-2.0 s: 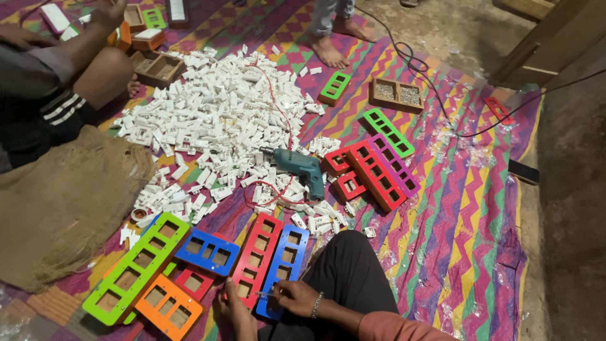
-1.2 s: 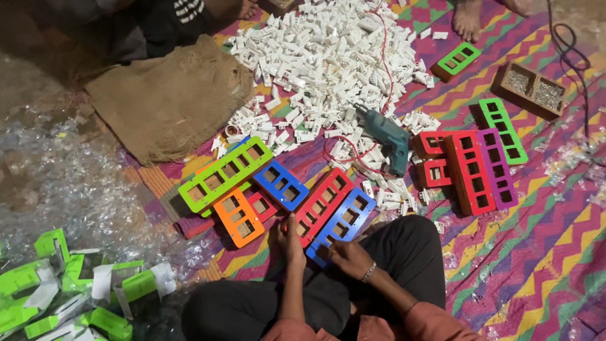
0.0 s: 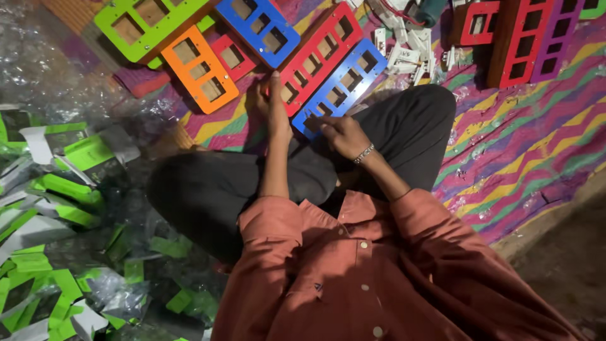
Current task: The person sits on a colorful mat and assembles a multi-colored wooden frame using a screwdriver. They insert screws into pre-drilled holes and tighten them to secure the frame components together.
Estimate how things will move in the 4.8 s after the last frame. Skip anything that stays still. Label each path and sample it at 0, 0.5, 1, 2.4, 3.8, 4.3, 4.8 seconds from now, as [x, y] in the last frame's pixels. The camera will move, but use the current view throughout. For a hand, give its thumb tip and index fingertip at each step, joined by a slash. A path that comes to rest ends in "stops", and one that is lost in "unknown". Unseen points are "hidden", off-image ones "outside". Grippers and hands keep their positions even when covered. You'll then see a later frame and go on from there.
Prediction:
long red-faced wooden frame: [312, 62] [315, 59] [315, 61] [308, 62] [324, 74] [321, 71] [322, 66]
small screwdriver: [319, 120] [314, 113] [308, 113] [306, 114] [314, 115] [316, 119] [310, 94]
left hand: [274, 74]/[268, 69] [276, 73]/[271, 69] [277, 75]/[273, 72] [274, 77]/[272, 78] [289, 82]/[281, 81] [287, 79]/[282, 80] [285, 74]/[281, 80]
right hand: [324, 127]/[317, 119] [319, 118]/[312, 120] [312, 120]/[309, 120] [313, 123]/[309, 111] [315, 133]/[311, 119] [320, 125]/[326, 124] [310, 101]/[315, 108]

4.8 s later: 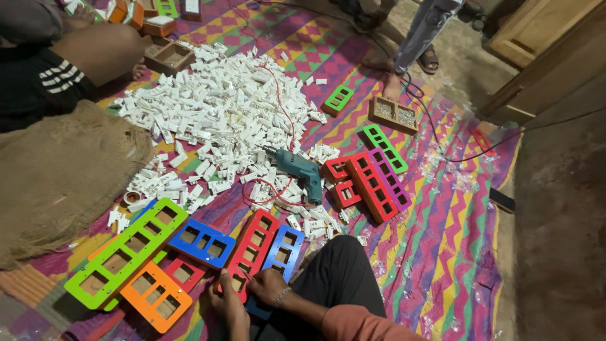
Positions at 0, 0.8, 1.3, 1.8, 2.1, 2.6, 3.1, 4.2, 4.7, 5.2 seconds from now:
long red-faced wooden frame: [250, 254] [249, 252] [248, 254] [248, 251] [247, 247] [243, 240] [245, 249] [251, 255] stops
small screwdriver: [248, 278] [247, 276] [247, 277] [241, 277] [238, 276] [234, 274] [261, 268] [263, 296] stops
left hand: [223, 269]/[222, 276] [221, 269]/[221, 274] [220, 270]/[221, 274] [219, 269]/[222, 272] [218, 265]/[221, 268] [217, 257]/[217, 261] [222, 268]/[215, 268] [233, 276]/[219, 278] [235, 275]/[226, 279] [236, 275]/[227, 280]
right hand: [249, 283]/[256, 287] [246, 292]/[259, 290] [246, 290]/[257, 288] [244, 291]/[248, 282] [244, 287]/[236, 279] [244, 275]/[238, 270] [262, 273]/[258, 270] [271, 302]/[262, 291] stops

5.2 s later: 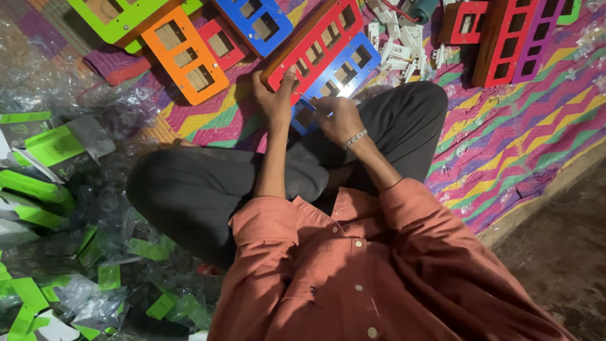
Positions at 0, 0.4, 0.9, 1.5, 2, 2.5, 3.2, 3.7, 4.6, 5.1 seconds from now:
small screwdriver: [313, 107] [312, 101] [309, 98] [310, 101] [312, 102] [312, 99] [308, 79] [295, 84] [303, 87] [301, 89]
right hand: [318, 113]/[313, 102] [321, 112]/[313, 101] [315, 108]/[311, 106] [314, 107]/[308, 103] [311, 107]/[299, 95] [316, 107]/[305, 101] [302, 93]/[311, 93] [296, 100]/[301, 89] [305, 103]/[304, 90] [305, 105]/[305, 92]

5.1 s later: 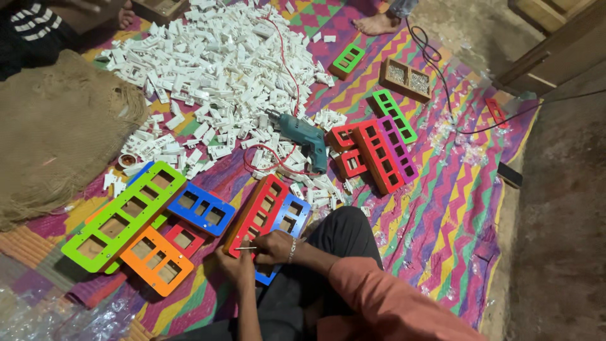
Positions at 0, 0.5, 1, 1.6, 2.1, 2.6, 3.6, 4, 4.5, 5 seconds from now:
small screwdriver: [252, 248] [257, 241] [259, 242] [255, 242] [247, 249] [240, 251] [247, 250] [248, 248] [272, 251] [267, 249]
right hand: [258, 259]/[255, 249] [255, 246]/[260, 248] [254, 254]/[267, 254] [254, 254]/[261, 246] [251, 258]/[252, 246] [245, 255]/[245, 251] [251, 253]/[251, 246] [257, 253]/[257, 244] [284, 254]/[275, 247] [277, 255]/[267, 248]

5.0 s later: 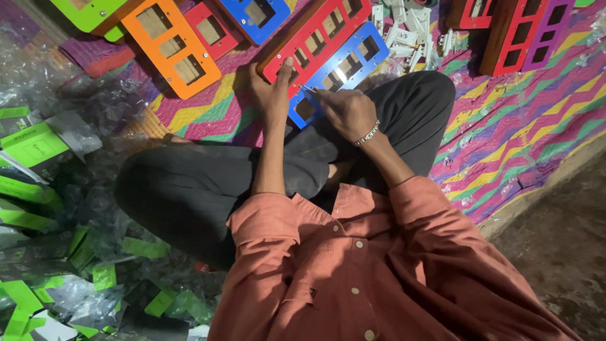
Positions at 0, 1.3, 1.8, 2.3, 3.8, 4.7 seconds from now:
long red-faced wooden frame: [316, 40] [314, 42] [313, 45] [314, 44] [313, 50] [306, 60]
left hand: [289, 59]/[271, 58] [289, 63]/[268, 60] [294, 63]/[268, 60] [296, 62]/[269, 61] [300, 63]/[273, 61] [300, 66]/[271, 60]

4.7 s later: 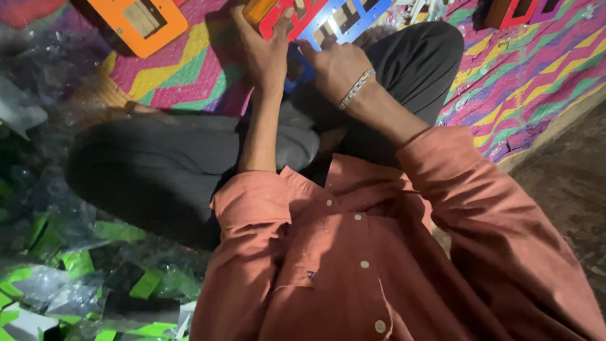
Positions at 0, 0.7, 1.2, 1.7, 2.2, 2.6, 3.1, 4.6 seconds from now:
long red-faced wooden frame: [295, 4] outside outside outside outside outside [287, 6] outside
small screwdriver: [305, 47] [301, 21] [282, 29] [272, 39] [281, 36] [285, 34] [281, 42] [308, 42]
left hand: [289, 11]/[253, 3] [284, 5]/[254, 3] [282, 6]/[251, 6] [275, 4]/[244, 4] [279, 4]/[250, 5] [283, 2]/outside [284, 5]/outside [273, 0]/outside
right hand: [321, 62]/[306, 44] [292, 43]/[304, 43] [287, 44]/[296, 36] [282, 46]/[288, 39] [285, 49]/[291, 37] [286, 46]/[288, 29] [286, 46]/[288, 33] [312, 56]/[311, 43]

